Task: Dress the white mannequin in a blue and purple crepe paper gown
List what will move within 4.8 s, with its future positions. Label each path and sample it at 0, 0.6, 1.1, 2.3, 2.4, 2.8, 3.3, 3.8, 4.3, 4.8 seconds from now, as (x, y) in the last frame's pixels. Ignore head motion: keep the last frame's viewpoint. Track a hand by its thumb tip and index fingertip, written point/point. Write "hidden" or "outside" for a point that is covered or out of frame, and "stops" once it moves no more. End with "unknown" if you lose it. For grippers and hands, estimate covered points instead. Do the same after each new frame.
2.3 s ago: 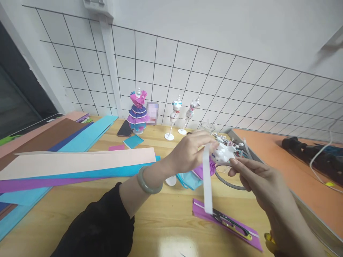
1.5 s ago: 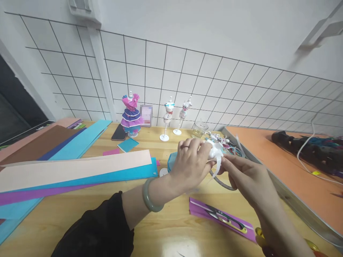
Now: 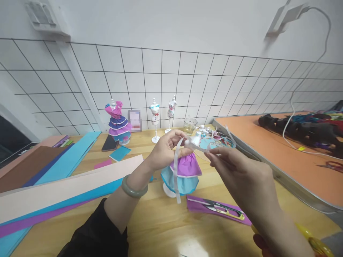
white mannequin with blue and purple skirt: (186, 164) (186, 168) (187, 171) (185, 162) (184, 153) (185, 162) (180, 156) (172, 148) (173, 146) (161, 137)
white tape strip: (176, 170) (173, 171) (172, 174) (174, 172) (191, 191) (209, 172) (205, 175) (199, 174) (197, 182) (182, 169)
left hand: (194, 153)/(187, 140) (196, 156)/(188, 144) (195, 162)/(190, 146) (199, 154)/(197, 162) (211, 166)/(208, 173) (187, 144)/(190, 135) (188, 144)/(189, 139) (186, 143)/(190, 140) (185, 142)/(189, 139) (182, 140)/(188, 137)
right hand: (210, 156)/(210, 156) (208, 151)/(209, 156) (203, 153)/(205, 139) (198, 142)/(203, 144) (198, 143)/(203, 144) (200, 143)/(200, 142) (193, 144)/(194, 137) (192, 146)/(200, 132) (192, 150)/(191, 157) (194, 158)/(192, 161)

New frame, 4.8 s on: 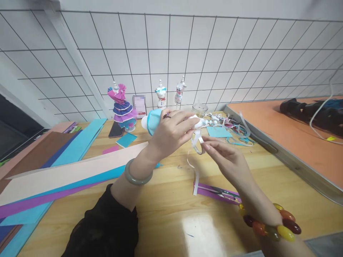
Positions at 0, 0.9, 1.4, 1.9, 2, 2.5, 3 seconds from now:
white mannequin with blue and purple skirt: (169, 123) (168, 128) (168, 130) (166, 129) (165, 128) (162, 127) (162, 129)
white tape strip: (191, 157) (183, 164) (183, 165) (184, 164) (182, 164) (183, 165) (180, 163)
yellow and black thread snips: (222, 193) (222, 188) (232, 178) (219, 148) (215, 146) (209, 142) (209, 142)
left hand: (192, 127)/(200, 123) (191, 129)/(196, 126) (191, 129)/(195, 126) (193, 132)/(197, 130) (193, 133)/(196, 130) stops
right hand: (205, 146)/(202, 149) (239, 195)/(232, 198) (242, 183)/(233, 176) (227, 150)/(224, 156) (224, 149)/(218, 151) (214, 144)/(211, 149) (215, 143)/(211, 147)

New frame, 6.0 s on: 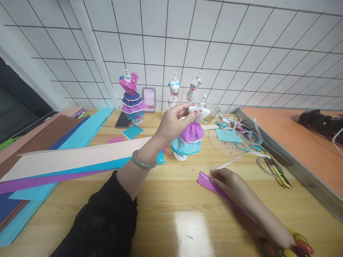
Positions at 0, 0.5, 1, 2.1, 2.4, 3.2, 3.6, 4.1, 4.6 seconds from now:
purple crepe paper strip with white trim: (225, 196) (222, 192) (215, 159) (209, 132) (208, 133) (209, 133) (211, 135) (214, 140) (212, 140)
left hand: (198, 116)/(198, 106) (197, 116)/(198, 110) (198, 116)/(198, 109) (202, 118)/(204, 107) (203, 118)/(204, 107) (202, 117)/(203, 106) (202, 116)/(204, 110) stops
right hand: (211, 179)/(210, 179) (210, 176)/(214, 179) (208, 141)/(209, 153) (210, 125)/(211, 129) (210, 125)/(212, 129) (211, 125)/(211, 128) (211, 127)/(214, 131) (214, 131)/(214, 136) (212, 131)/(209, 132)

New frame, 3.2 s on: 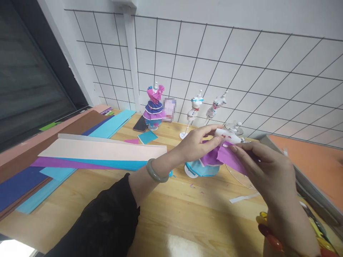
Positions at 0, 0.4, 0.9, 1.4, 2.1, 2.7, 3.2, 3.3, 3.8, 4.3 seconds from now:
purple crepe paper strip with white trim: (234, 159) (236, 162) (239, 168) (237, 168) (239, 165) (239, 165) (233, 162) stops
left hand: (225, 139)/(226, 128) (225, 138)/(227, 132) (224, 138)/(228, 134) (227, 138)/(229, 132) (231, 142)/(232, 134) (231, 142)/(234, 134) (229, 139)/(230, 133) (229, 139)/(230, 133) (238, 148)/(231, 134) (234, 146)/(229, 134)
right hand: (233, 149)/(232, 153) (234, 152)/(236, 157) (236, 157)/(236, 162) (235, 156)/(231, 157) (238, 154)/(239, 157) (238, 152)/(240, 159) (238, 152)/(240, 158) (238, 152)/(241, 159) (237, 151)/(239, 156) (238, 152)/(237, 155)

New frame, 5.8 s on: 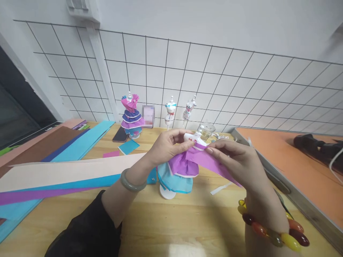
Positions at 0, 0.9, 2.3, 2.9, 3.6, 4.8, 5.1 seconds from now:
white mannequin with blue and purple skirt: (182, 166) (180, 171) (182, 169) (182, 170) (179, 170) (172, 183) (171, 182)
purple crepe paper strip with white trim: (211, 161) (209, 164) (209, 164) (206, 160) (205, 164) (202, 178) (202, 178)
left hand: (195, 144)/(196, 134) (196, 146)/(201, 139) (197, 159)/(200, 134) (194, 164)/(200, 134) (195, 152)/(199, 138) (184, 164)/(200, 158) (182, 164)/(201, 155)
right hand: (206, 148)/(207, 154) (207, 154)/(207, 157) (204, 153)/(203, 154) (202, 156)/(204, 155) (205, 156)/(202, 158) (194, 165)/(196, 169) (196, 164)/(195, 169)

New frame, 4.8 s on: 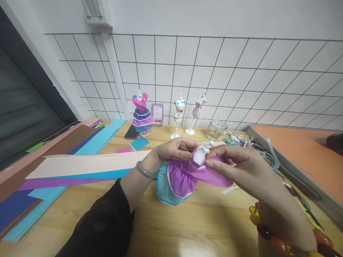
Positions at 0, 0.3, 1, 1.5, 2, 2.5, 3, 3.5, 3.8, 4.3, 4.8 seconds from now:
white mannequin with blue and purple skirt: (181, 177) (180, 177) (177, 182) (175, 178) (176, 183) (176, 185) (178, 181) (185, 160) (189, 159) (195, 159) (197, 160)
purple crepe paper strip with white trim: (212, 174) (212, 174) (210, 179) (207, 177) (206, 177) (206, 181) (207, 176) (210, 155) (213, 152) stops
left hand: (194, 159)/(210, 155) (192, 159)/(212, 152) (190, 160)/(216, 141) (186, 155)/(211, 137) (186, 158)/(213, 145) (194, 160)/(221, 147) (198, 158)/(219, 145) (196, 141)/(201, 136) (198, 138)/(203, 135) (203, 147)/(203, 138) (195, 144)/(196, 145)
right hand: (204, 160)/(206, 165) (206, 160)/(205, 165) (204, 167)/(199, 154) (206, 165)/(207, 170) (203, 164)/(203, 166) (201, 168)/(193, 158) (205, 163)/(200, 158) (206, 144)/(209, 146) (209, 141)/(211, 145) (213, 137)/(218, 145) (212, 137)/(217, 145)

